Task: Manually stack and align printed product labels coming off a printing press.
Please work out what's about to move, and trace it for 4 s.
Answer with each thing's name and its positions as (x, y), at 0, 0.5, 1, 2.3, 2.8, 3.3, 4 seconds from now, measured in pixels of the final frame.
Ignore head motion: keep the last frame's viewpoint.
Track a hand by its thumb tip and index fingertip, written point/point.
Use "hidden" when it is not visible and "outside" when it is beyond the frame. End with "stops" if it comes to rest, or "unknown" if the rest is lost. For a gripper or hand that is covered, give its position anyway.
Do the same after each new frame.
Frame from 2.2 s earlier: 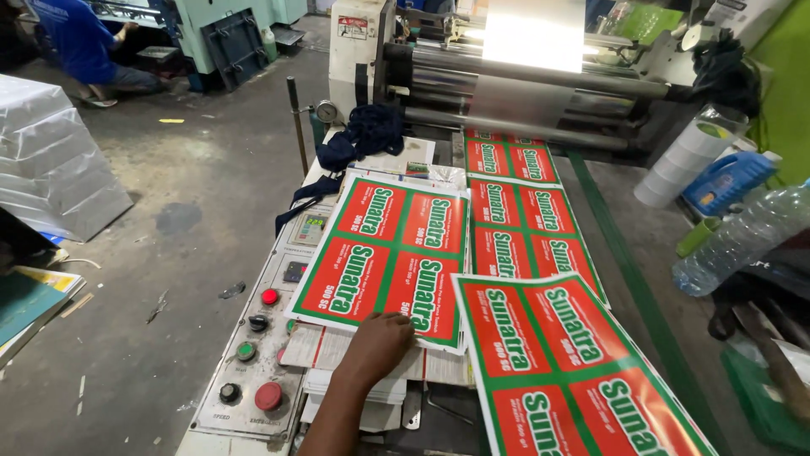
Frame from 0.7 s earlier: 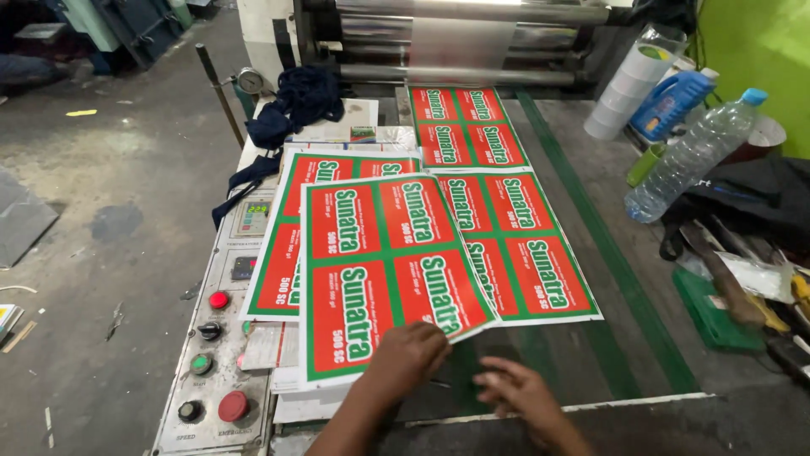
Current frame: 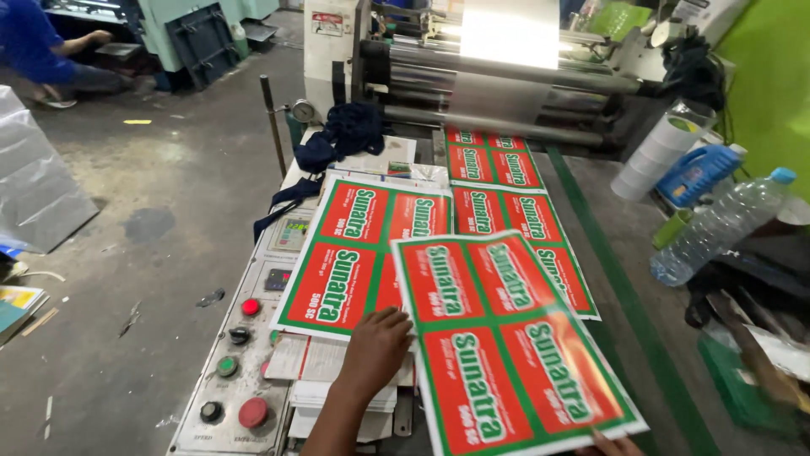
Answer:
red and green label sheet: hidden hidden (542, 343) (511, 221) stops
red and green label sheet: (367, 247) (367, 247) (397, 250) (439, 286) hidden hidden (532, 294)
red and green label sheet: hidden hidden hidden (337, 242) (337, 242) (382, 250) (385, 248)
left hand: (403, 339)/(407, 329) (394, 343)/(395, 335) (397, 318)/(391, 316) (454, 375)/(452, 365) (393, 339)/(394, 327) (390, 320)/(385, 318) (379, 303)/(377, 293)

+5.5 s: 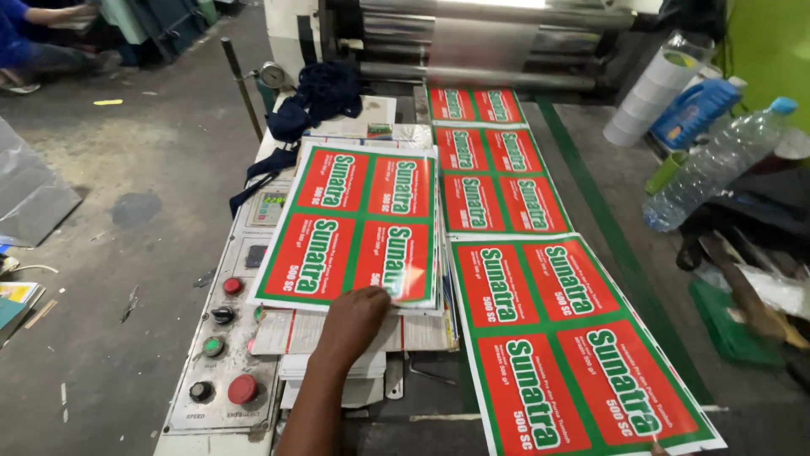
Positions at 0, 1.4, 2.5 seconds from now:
red and green label sheet: (551, 328) (515, 225) (515, 225)
red and green label sheet: (361, 220) (399, 252) (536, 319)
red and green label sheet: hidden (311, 201) (365, 218)
left hand: (384, 308)/(383, 305) (464, 353)/(464, 342) (387, 311)/(391, 302)
right hand: (653, 449)/(641, 428) (482, 349)/(473, 339) (645, 452)/(649, 425)

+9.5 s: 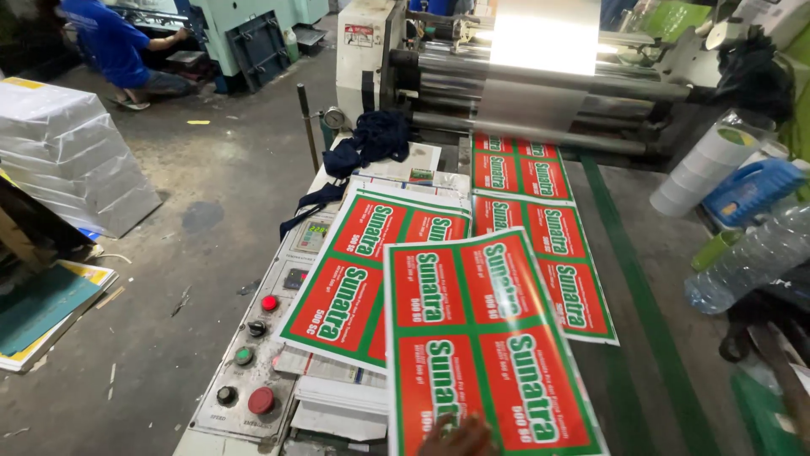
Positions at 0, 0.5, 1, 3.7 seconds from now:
red and green label sheet: hidden hidden (543, 373) (524, 206)
red and green label sheet: (370, 263) (370, 263) (391, 273) hidden

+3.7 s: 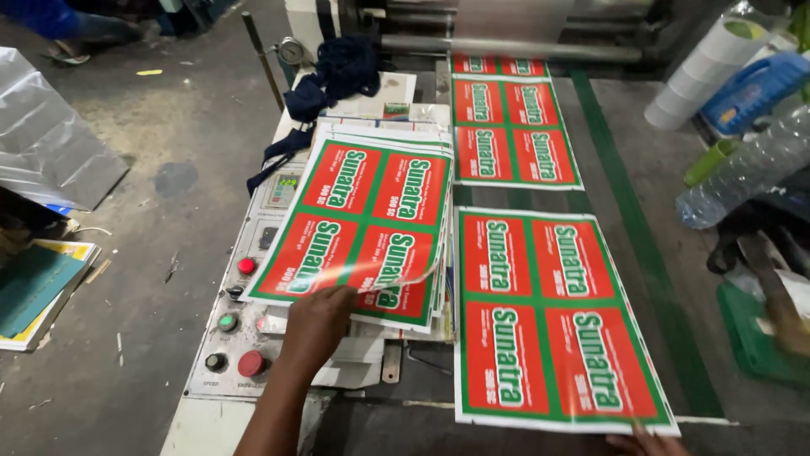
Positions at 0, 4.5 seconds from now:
red and green label sheet: (363, 222) (595, 105)
left hand: (346, 306)/(352, 296) (381, 330)/(386, 313)

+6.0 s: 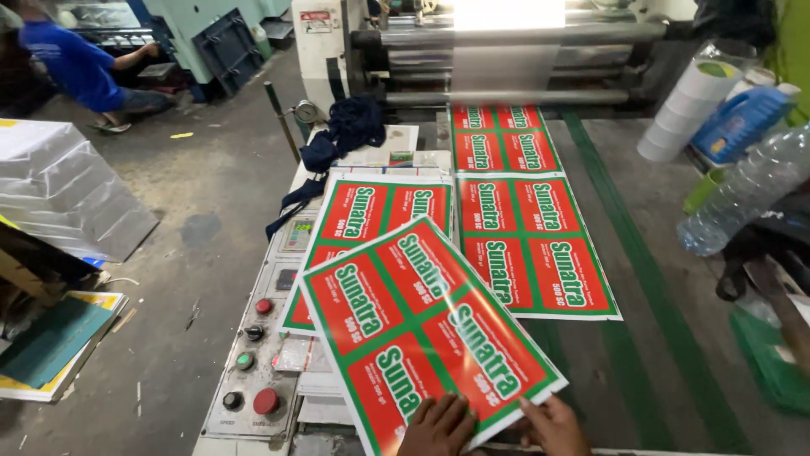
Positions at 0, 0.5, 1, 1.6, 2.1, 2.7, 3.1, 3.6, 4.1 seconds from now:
red and green label sheet: (413, 324) (508, 334) (551, 338) (541, 289) (500, 171) stops
red and green label sheet: (373, 222) (373, 222) (372, 258) (389, 262) (386, 279) (399, 326) (509, 318) (552, 351) (535, 308)
red and green label sheet: hidden hidden hidden hidden (362, 241) (362, 241) (362, 241) (392, 251) (378, 240)
left hand: (471, 439)/(468, 407) (401, 359)/(387, 324) (370, 349)/(372, 338) (366, 342)/(369, 334) (422, 386)/(428, 368) (480, 439)/(483, 416) (422, 395)/(418, 357) (377, 362)/(382, 346) (371, 349)/(371, 336)

